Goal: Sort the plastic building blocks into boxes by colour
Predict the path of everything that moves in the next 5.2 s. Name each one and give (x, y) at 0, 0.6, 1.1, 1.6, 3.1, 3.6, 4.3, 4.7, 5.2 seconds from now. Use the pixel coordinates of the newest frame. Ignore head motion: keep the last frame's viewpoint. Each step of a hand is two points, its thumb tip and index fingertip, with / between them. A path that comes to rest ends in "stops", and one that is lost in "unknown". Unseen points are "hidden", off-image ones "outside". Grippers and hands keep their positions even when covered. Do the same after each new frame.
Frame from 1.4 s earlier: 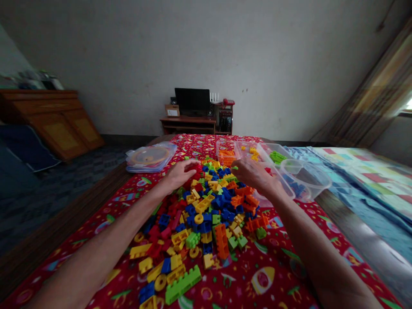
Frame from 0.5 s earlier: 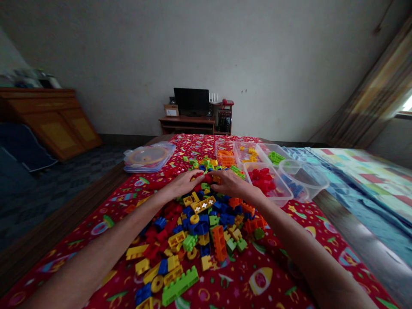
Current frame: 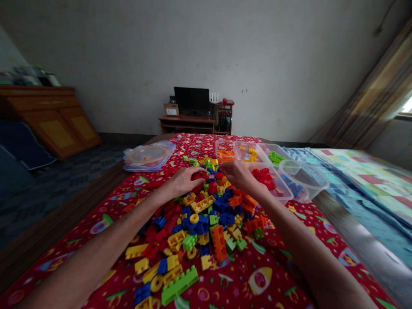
left hand: (205, 179)/(207, 174) (209, 179)/(211, 176) (211, 178)/(209, 174) (211, 173)/(210, 162) (198, 185)/(201, 181) (200, 181)/(204, 177) (207, 183)/(205, 182) (207, 170)/(203, 165) (208, 164)/(207, 171)
right hand: (224, 172)/(219, 174) (213, 178)/(209, 178) (212, 175)/(209, 174) (217, 169)/(214, 165) unknown

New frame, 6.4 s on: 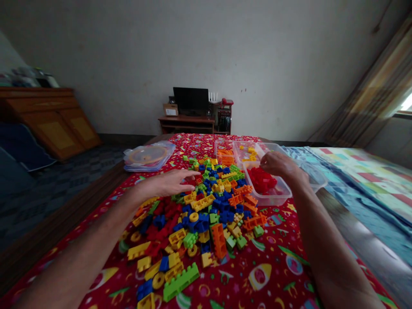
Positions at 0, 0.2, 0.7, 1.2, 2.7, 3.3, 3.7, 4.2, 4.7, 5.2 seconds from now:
yellow flat block: (139, 251) (139, 251) (139, 251) (139, 251) (139, 251) (139, 251) (139, 251) (139, 251) (139, 251) (127, 255)
small yellow block: hidden hidden hidden hidden hidden (225, 168) (208, 179) (248, 137) hidden hidden
left hand: (194, 187)/(200, 175) (205, 192)/(210, 179) (212, 189)/(213, 184) (209, 189)/(209, 186) (223, 198)/(214, 198) (212, 176)/(207, 167) (203, 159)/(220, 171) (202, 164)/(205, 160) (195, 164)/(200, 160) (134, 279)/(143, 220)
right hand: (265, 164)/(261, 165) (254, 161)/(250, 162) (218, 188)/(215, 184) (223, 177)/(216, 172) (221, 198)/(224, 196) (223, 172)/(224, 171) (208, 186)/(205, 182) (242, 140)/(246, 141) (213, 182)/(211, 180) (181, 266)/(174, 259)

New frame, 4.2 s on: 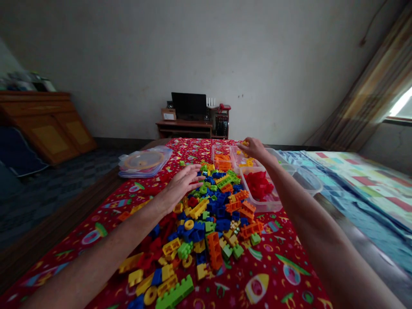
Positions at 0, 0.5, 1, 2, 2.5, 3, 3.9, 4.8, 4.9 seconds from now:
long orange block: (214, 250) (214, 250) (212, 252) (210, 256) (218, 223) (223, 199) stops
yellow flat block: (131, 264) (131, 264) (118, 269) hidden hidden hidden hidden hidden hidden
green block: hidden hidden hidden hidden hidden hidden (217, 170) (285, 141) (279, 144)
left hand: (199, 171)/(201, 167) (190, 172)/(196, 167) (125, 295)/(137, 229) outside/(194, 294) (196, 218)/(205, 210) (170, 180)/(173, 178) (210, 179)/(206, 176) (206, 174)/(207, 171) (205, 174)/(207, 170)
right hand: (239, 146)/(242, 147) (209, 190)/(207, 187) (175, 279)/(168, 272) (215, 280)/(197, 259) (209, 206)/(201, 198) (223, 175)/(218, 175) (217, 175)/(211, 170) (280, 143)/(278, 141) (275, 142)/(274, 142)

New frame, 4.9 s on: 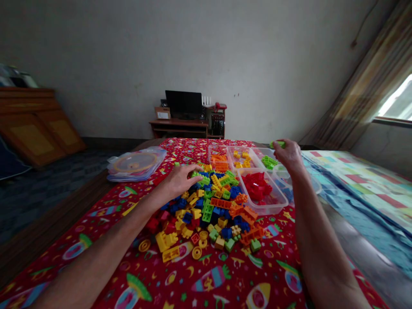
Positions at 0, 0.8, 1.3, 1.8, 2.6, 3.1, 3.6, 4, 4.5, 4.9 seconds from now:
green block: (278, 144) (269, 160) hidden hidden hidden hidden hidden hidden hidden hidden
green studded block: (202, 179) (200, 175) (208, 175) (249, 156) hidden hidden hidden hidden hidden hidden
long green flat block: (229, 178) (229, 178) (229, 178) (229, 178) (226, 181) (227, 179) (259, 153) hidden hidden hidden
small green block: hidden hidden hidden hidden hidden hidden hidden (205, 185) (203, 181) (213, 180)
left hand: (202, 177)/(204, 172) (204, 175)/(203, 169) (211, 171)/(208, 168) (207, 191)/(208, 187) (207, 192)/(206, 186) (206, 186)/(209, 177) (207, 187)/(209, 185) (205, 182)/(205, 180) (202, 178)/(197, 176) (214, 185)/(211, 173)
right hand: (274, 143)/(273, 143) (269, 152)/(272, 147) (211, 174)/(214, 183) (252, 157)/(257, 164) (227, 184)/(223, 182) (234, 177)/(222, 169) (267, 155)/(262, 152) (251, 162)/(246, 159) (233, 178)/(227, 171) (222, 170)/(217, 168)

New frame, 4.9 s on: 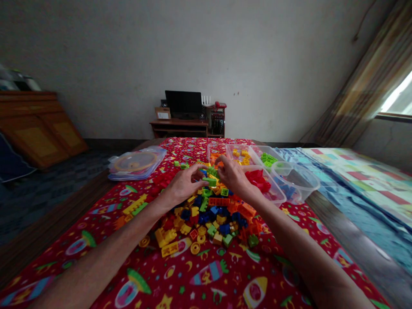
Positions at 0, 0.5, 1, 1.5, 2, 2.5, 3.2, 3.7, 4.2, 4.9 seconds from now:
small green block: (210, 178) (217, 171) (263, 153) hidden hidden hidden hidden hidden hidden hidden
long yellow studded block: hidden hidden hidden hidden hidden hidden (195, 181) (194, 183) (195, 183) (205, 175)
left hand: (211, 182)/(208, 171) (206, 174)/(202, 168) (199, 177)/(203, 178) (201, 181)/(203, 177) (198, 183)/(203, 181) (206, 175)/(204, 177) (197, 185)/(200, 175) (198, 188)/(199, 181) (196, 186)/(200, 179) (198, 173)/(197, 173)
right hand: (219, 168)/(214, 165) (220, 173)/(213, 164) (264, 143)/(263, 138) (212, 178)/(211, 171) (213, 175)/(207, 160) (203, 185)/(198, 173) (214, 185)/(216, 186) (222, 184)/(220, 186) (238, 157)/(237, 158) (212, 181)/(216, 184)

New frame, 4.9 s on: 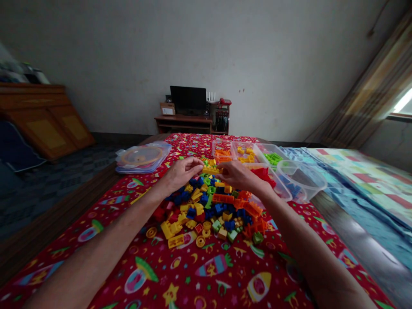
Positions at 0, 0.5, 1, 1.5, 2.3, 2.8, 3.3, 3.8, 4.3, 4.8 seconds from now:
long yellow studded block: (211, 171) (246, 155) hidden hidden hidden hidden hidden hidden hidden hidden
small blue block: hidden hidden hidden hidden hidden hidden hidden hidden (216, 181) (235, 157)
left hand: (205, 168)/(203, 168) (204, 183)/(205, 179) (204, 184)/(205, 186) (206, 182)/(207, 183) (197, 172)/(197, 174) (192, 186)/(198, 178) (196, 178)/(199, 177) (192, 173)/(202, 173) (202, 186)/(207, 184) (195, 179)/(207, 169)
right hand: (217, 177)/(221, 179) (244, 156)/(244, 157) (226, 189)/(226, 191) (246, 150)/(247, 151) (233, 165)/(234, 171) (231, 163)/(227, 164) (207, 186)/(202, 182) (222, 174)/(215, 172) (218, 184)/(213, 180) (241, 162)/(237, 165)

